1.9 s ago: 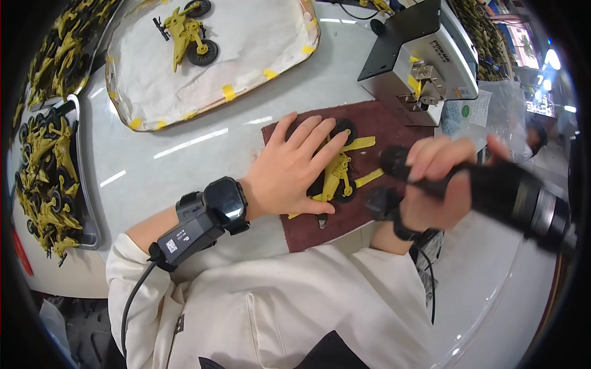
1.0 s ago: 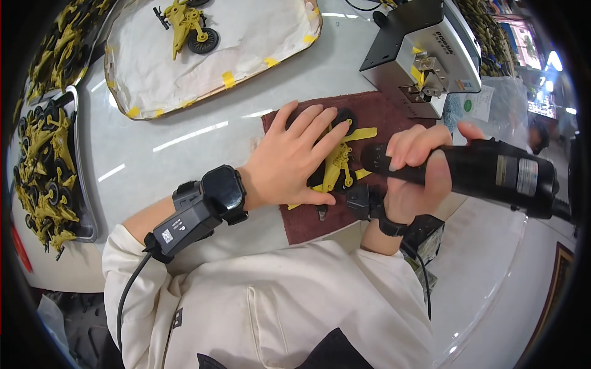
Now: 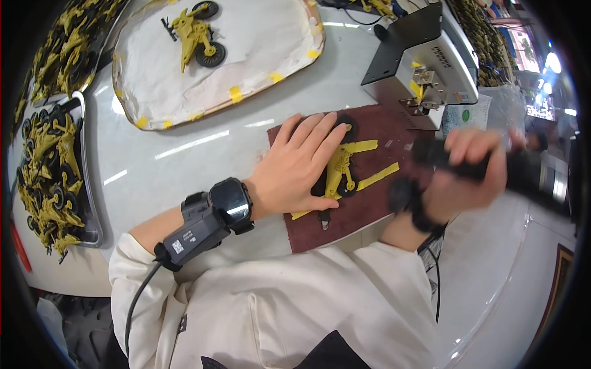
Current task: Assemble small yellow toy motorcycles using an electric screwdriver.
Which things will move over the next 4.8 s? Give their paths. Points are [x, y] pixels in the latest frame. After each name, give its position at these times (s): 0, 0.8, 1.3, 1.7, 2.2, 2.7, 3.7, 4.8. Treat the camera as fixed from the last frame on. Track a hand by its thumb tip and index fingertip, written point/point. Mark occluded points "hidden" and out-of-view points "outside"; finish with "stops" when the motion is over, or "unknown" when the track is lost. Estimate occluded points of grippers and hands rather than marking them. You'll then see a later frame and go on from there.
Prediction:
black electric screwdriver: [499, 168] [426, 248] [482, 222] [511, 116] [450, 225] [446, 216] [454, 135] [448, 141]
yellow toy motorcycle: [334, 163] [331, 168] [335, 166] [335, 166] [333, 162] [333, 161] [323, 154] [305, 173]
left hand: [337, 201]/[343, 127] [322, 192]/[343, 128] [331, 196]/[346, 130] [329, 199]/[345, 131] [329, 191]/[342, 125] [329, 192]/[343, 127] [361, 127]/[309, 130] [315, 144]/[326, 131]
right hand: [501, 159]/[517, 128] [361, 240]/[424, 203] [488, 231]/[516, 187] [506, 84]/[516, 80] [431, 229]/[468, 176] [401, 213]/[449, 177] [447, 121]/[449, 109] [448, 128]/[449, 114]

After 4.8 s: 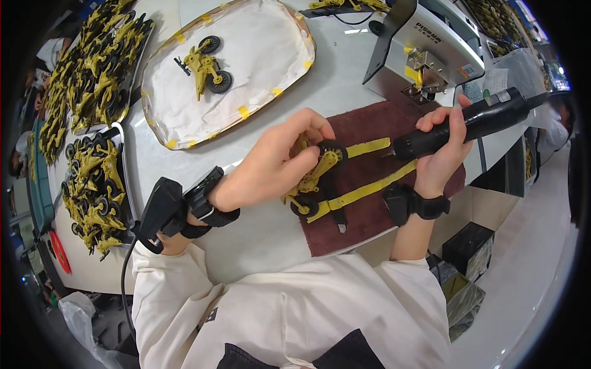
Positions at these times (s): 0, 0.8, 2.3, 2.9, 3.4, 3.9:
black electric screwdriver: [462, 125] [463, 123] [462, 129] [475, 129] [508, 57] [475, 184]
yellow toy motorcycle: [309, 175] [303, 178] [86, 199] hidden hidden hidden
yellow toy motorcycle: [203, 66] [203, 66] [203, 66] [200, 70] [348, 171] [342, 166]
left hand: [314, 147]/[326, 134] [312, 150]/[321, 137] [76, 204]/[74, 199] [202, 92]/[203, 56] [350, 214]/[363, 158] [347, 208]/[350, 141]
right hand: [456, 109]/[458, 95] [457, 108]/[458, 94] [460, 111]/[459, 95] [483, 116]/[479, 95] [484, 29]/[497, 23] [462, 187]/[497, 106]

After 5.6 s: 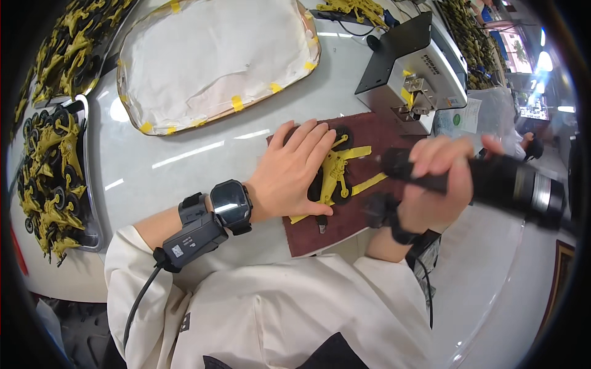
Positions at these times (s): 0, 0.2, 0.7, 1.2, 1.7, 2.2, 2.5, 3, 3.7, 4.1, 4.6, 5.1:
black electric screwdriver: [480, 179] [458, 177] [499, 163] [468, 157] [441, 121] [501, 114] [454, 242] [440, 213] [499, 121] [453, 216] [443, 223] [440, 211]
right hand: [472, 146]/[490, 114] [417, 157]/[449, 125] [487, 125]/[511, 118] [452, 135]/[477, 107] [393, 103]/[423, 82] [482, 90]/[495, 85] [437, 239]/[480, 197] [422, 208]/[451, 177] [496, 95]/[515, 92] [439, 214]/[472, 172] [419, 220]/[457, 183] [404, 205]/[441, 176]

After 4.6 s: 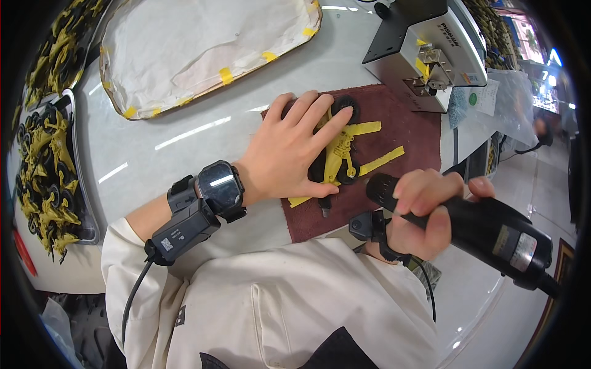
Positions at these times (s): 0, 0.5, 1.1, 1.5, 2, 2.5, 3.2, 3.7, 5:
black electric screwdriver: [464, 223] [462, 208] [518, 119] [447, 260] [441, 247] [434, 235] [465, 133] [469, 143] [459, 129]
white paper-lined tray: [208, 42] [208, 42] [208, 42] [208, 42] [208, 42] [208, 42] [208, 42] [202, 28] hidden
right hand: [437, 217]/[483, 176] [420, 197]/[465, 165] [509, 93]/[526, 81] [407, 260]/[485, 220] [403, 250]/[470, 207] [389, 230]/[433, 190] [453, 117]/[465, 94] [457, 123]/[450, 123] [455, 110]/[461, 93]

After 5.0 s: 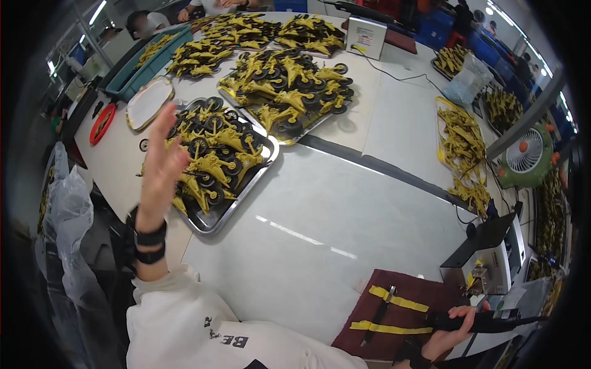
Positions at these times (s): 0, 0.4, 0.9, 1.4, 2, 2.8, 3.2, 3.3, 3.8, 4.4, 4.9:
steel tray: [214, 166] [214, 166] [208, 171] [205, 154] [29, 165] [95, 115] [188, 173] stops
yellow-taped tray of toy motorcycles: [286, 92] [286, 92] [286, 92] [286, 92] [286, 92] [286, 92] [286, 92] [286, 92] [284, 92] [373, 158] [382, 181]
left hand: [180, 146]/[171, 107] [180, 230]/[171, 217] [186, 225]/[186, 212] [170, 218]/[166, 219] [32, 174]/[34, 182] [95, 162]/[98, 159] [155, 223]/[154, 217] [149, 225]/[135, 217] [254, 112]/[254, 110] [324, 178]/[310, 150] [306, 102]/[302, 110]
right hand: [476, 309]/[487, 299] [477, 308]/[487, 298] [476, 308]/[487, 298] [479, 309]/[471, 311] [479, 314]/[477, 311] [481, 309]/[478, 306] [480, 309]/[487, 300] [480, 309]/[487, 301] [477, 315]/[486, 305] [478, 314]/[486, 305] [483, 307]/[487, 299]

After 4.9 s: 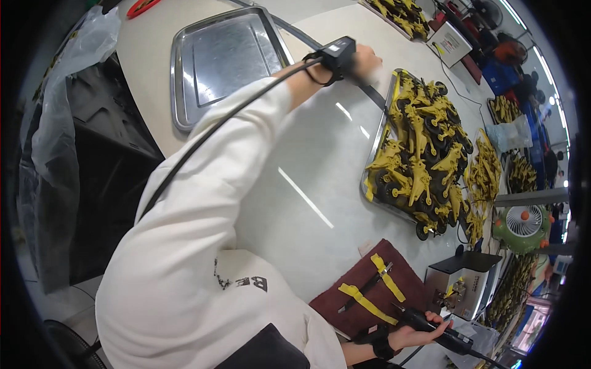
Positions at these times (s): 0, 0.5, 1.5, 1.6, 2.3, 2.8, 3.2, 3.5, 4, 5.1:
black electric screwdriver: [436, 331] [444, 332] [432, 334] [433, 335] [434, 334] [434, 335] [435, 334] [441, 351] [471, 338] [452, 320]
yellow toy motorcycle: hidden hidden [414, 180] [414, 181] [440, 174] [386, 276] [392, 298] [382, 291] [387, 292] [389, 288]
left hand: [379, 62]/[369, 66] [507, 116]/[507, 117] [376, 209]/[408, 183] [377, 208]/[406, 185] [452, 172]/[458, 169] [333, 321]/[389, 308] [355, 311]/[399, 306] [348, 311]/[390, 300] [356, 310]/[401, 279] [354, 310]/[398, 282]
right hand: [448, 323]/[452, 318] [452, 319]/[445, 318] [445, 330]/[450, 322] [445, 330]/[450, 321] [441, 328]/[448, 322] [441, 331]/[448, 324] [442, 330]/[449, 322] [449, 346]/[462, 342] [476, 325]/[491, 325] [455, 313]/[472, 309]

